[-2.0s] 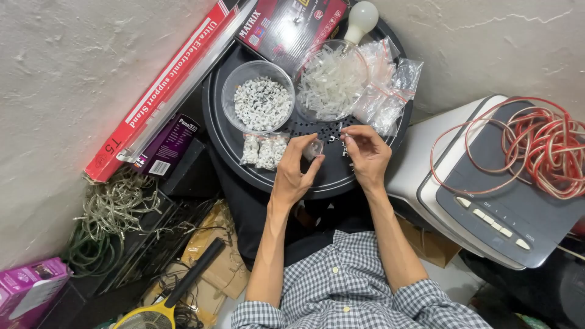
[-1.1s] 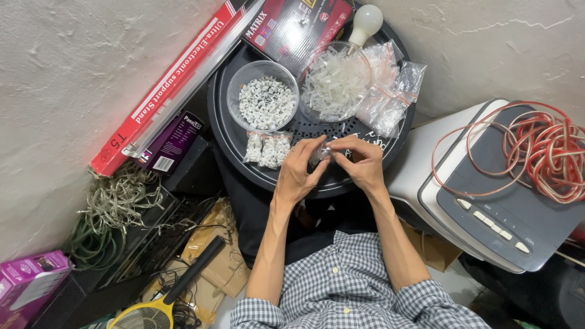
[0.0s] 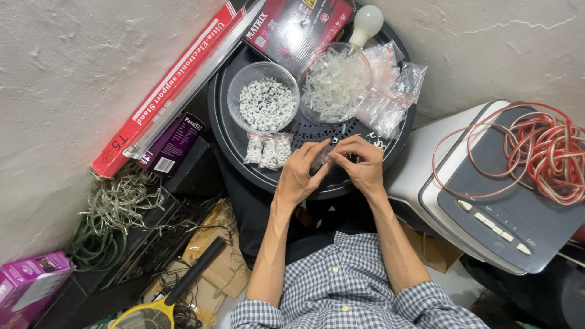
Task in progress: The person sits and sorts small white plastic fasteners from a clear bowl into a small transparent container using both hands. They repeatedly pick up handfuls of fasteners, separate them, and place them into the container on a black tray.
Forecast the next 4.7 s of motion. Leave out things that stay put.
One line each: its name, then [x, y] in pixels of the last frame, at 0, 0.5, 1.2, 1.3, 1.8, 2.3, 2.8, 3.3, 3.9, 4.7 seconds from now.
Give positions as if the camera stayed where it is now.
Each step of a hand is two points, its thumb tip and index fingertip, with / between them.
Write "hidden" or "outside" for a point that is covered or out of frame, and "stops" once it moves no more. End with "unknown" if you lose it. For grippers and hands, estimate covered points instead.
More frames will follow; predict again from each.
small clear zip bag: [321, 159] [314, 146] [325, 155] [324, 155] [324, 155] [320, 157] [320, 151] stops
left hand: [331, 162]/[331, 140] [322, 152]/[315, 127] [334, 160]/[326, 132] [333, 158]/[327, 133] [329, 158]/[327, 134] [329, 160]/[322, 130] stops
right hand: [329, 153]/[333, 153] [361, 132]/[359, 123] [339, 136]/[338, 137] [346, 135]/[343, 134] [333, 150]/[331, 147] [335, 154]/[326, 143] [358, 142]/[345, 136] [343, 137]/[340, 130] [344, 136]/[339, 130] [352, 165]/[356, 138]

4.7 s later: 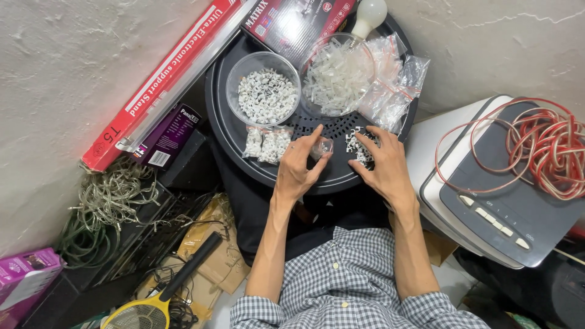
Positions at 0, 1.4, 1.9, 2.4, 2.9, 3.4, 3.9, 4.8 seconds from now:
right hand: [350, 161]/[356, 133] [338, 138]/[341, 130] [351, 132]/[356, 129] [337, 141]/[342, 134] [353, 139]/[346, 129] [346, 138]/[339, 133] [347, 136]/[341, 133] [339, 144]/[346, 135]

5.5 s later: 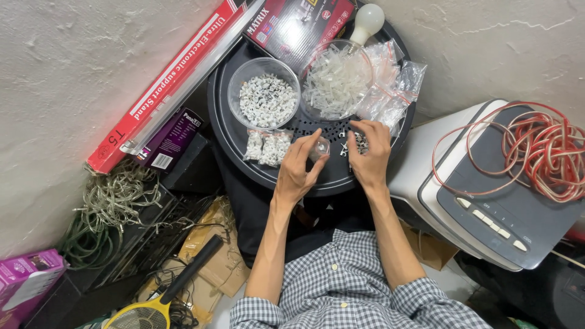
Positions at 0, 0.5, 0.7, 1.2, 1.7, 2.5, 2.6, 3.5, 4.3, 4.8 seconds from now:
right hand: [351, 130]/[350, 122] [344, 134]/[341, 131] [346, 134]/[342, 130] [334, 146]/[338, 143] [332, 148]/[329, 143] [328, 156]/[324, 135] [328, 156]/[327, 135] [331, 148]/[329, 134] [345, 152]/[346, 131] [348, 142]/[346, 140]

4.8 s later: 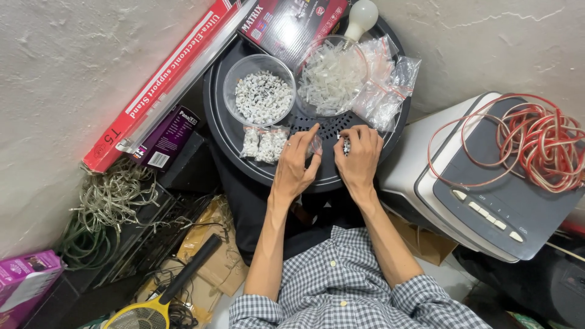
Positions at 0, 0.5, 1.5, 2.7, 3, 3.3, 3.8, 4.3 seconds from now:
left hand: [317, 151]/[320, 124] [325, 153]/[326, 128] [323, 153]/[324, 130] [326, 154]/[322, 127] [324, 154]/[324, 128] [324, 153]/[325, 126] [330, 154]/[321, 121] [321, 148]/[312, 117]
right hand: [343, 140]/[341, 137] [333, 145]/[331, 143] [333, 156]/[320, 142] [341, 137]/[336, 131] [335, 142]/[337, 135] [334, 140]/[337, 131] [331, 139]/[334, 135] [331, 135]/[320, 131]

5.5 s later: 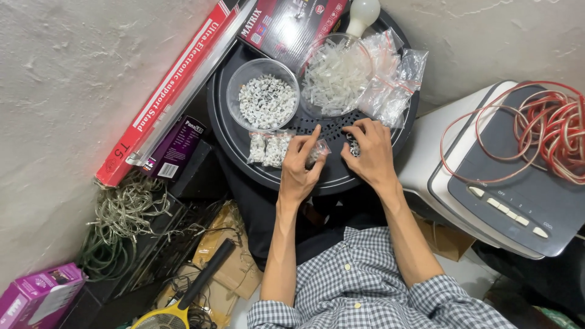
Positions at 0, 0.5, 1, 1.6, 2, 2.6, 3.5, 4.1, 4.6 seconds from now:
left hand: [326, 153]/[320, 127] [328, 153]/[319, 125] [337, 158]/[326, 125] [335, 158]/[325, 128] [336, 159]/[324, 129] [335, 160]/[325, 129] [334, 160]/[329, 131] [334, 158]/[326, 131] [330, 158]/[322, 128]
right hand: [347, 143]/[344, 131] [349, 137]/[347, 135] [339, 144]/[340, 140] [346, 150]/[347, 135] [349, 139]/[350, 135] [357, 136]/[357, 129] [335, 144]/[335, 139] [334, 145]/[337, 137] [333, 149]/[336, 139]

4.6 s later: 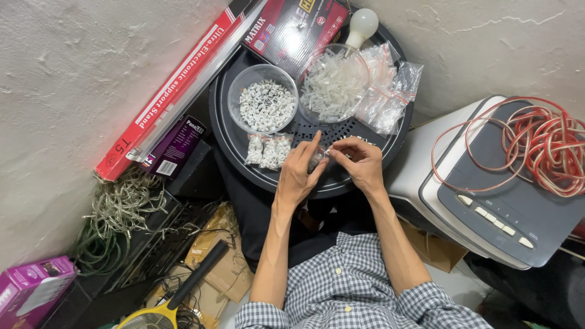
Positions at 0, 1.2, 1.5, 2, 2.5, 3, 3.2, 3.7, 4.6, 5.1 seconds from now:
small white cable clip: hidden [338, 142] [338, 143] [332, 148] [326, 147] hidden hidden hidden hidden hidden
left hand: [327, 160]/[320, 131] [331, 154]/[322, 125] [331, 156]/[324, 127] [331, 158]/[324, 129] [330, 159]/[328, 134] [330, 157]/[327, 133] [331, 157]/[326, 132] [329, 155]/[323, 130] [320, 148]/[314, 124] [327, 155]/[319, 136]
right hand: [330, 152]/[334, 143] [337, 143]/[339, 136] [335, 145]/[338, 139] [331, 149]/[334, 143] [328, 150]/[329, 148] [336, 145]/[323, 149] [335, 147]/[321, 150] [327, 156]/[317, 152] [340, 138]/[339, 135] [343, 134]/[344, 132]

